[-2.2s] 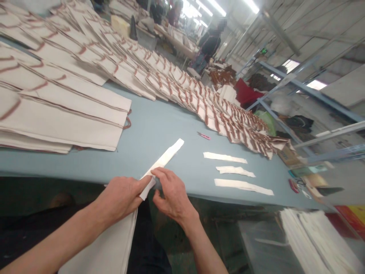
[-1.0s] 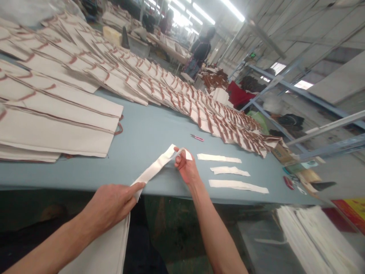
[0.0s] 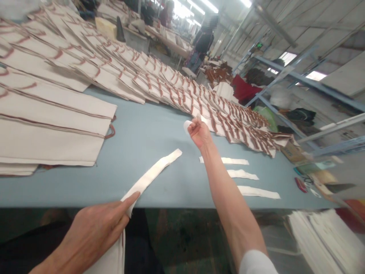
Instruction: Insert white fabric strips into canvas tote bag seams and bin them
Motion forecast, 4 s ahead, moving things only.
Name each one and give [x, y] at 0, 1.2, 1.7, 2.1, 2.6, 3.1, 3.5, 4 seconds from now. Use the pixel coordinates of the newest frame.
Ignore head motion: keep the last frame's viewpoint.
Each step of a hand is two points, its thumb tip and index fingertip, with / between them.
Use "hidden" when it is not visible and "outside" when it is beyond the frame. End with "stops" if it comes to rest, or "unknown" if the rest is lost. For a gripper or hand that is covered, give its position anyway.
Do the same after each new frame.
white fabric strip: [188, 127] hidden hidden hidden hidden hidden hidden outside
left hand: [119, 210]/[138, 193] outside unknown

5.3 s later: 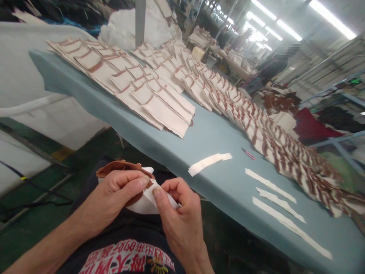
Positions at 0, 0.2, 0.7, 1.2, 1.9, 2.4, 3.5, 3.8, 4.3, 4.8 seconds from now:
white fabric strip: [154, 195] [154, 197] [159, 194] [158, 189] [155, 195] [150, 202] [151, 210] [147, 207] [134, 230] [138, 243]
canvas tote bag with brown trim: [136, 199] [136, 203] [141, 200] [141, 198] [134, 197] [139, 204] [141, 209] [135, 211] [143, 223] [150, 217]
right hand: [154, 186]/[158, 199] [155, 187]/[160, 201] [158, 185]/[163, 198] [154, 181]/[159, 193] [143, 186]/[150, 197] [150, 185]/[157, 196] [151, 185]/[150, 197] [145, 186]/[146, 195] [155, 192]/[157, 184] [143, 205]/[150, 208]

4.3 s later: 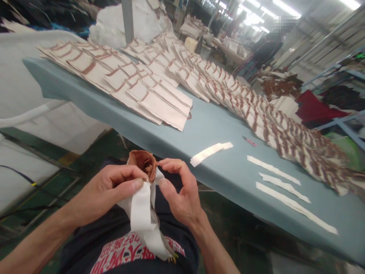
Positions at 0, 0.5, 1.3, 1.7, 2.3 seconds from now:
white fabric strip: [141, 215] [145, 225] [148, 218] [149, 227] [144, 226]
canvas tote bag with brown trim: [149, 209] [154, 203] [158, 206] [156, 205] [154, 208]
left hand: [144, 182]/[144, 191] [143, 187]/[139, 199] [136, 187]/[153, 192] [147, 188]/[132, 206] [152, 186]/[136, 199]
right hand: [158, 180]/[159, 174] [147, 192]/[154, 194] [152, 189]/[156, 191] [159, 204]/[162, 205] [156, 200]/[160, 203]

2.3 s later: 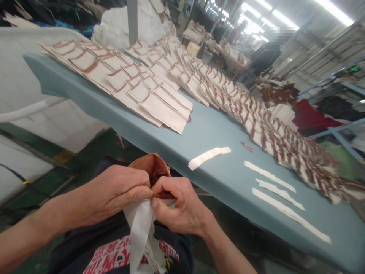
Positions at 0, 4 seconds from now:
canvas tote bag with brown trim: [151, 212] outside
left hand: [150, 189]/[133, 203] [71, 60]/[67, 50]
right hand: [154, 204]/[158, 207] [148, 148]/[147, 147]

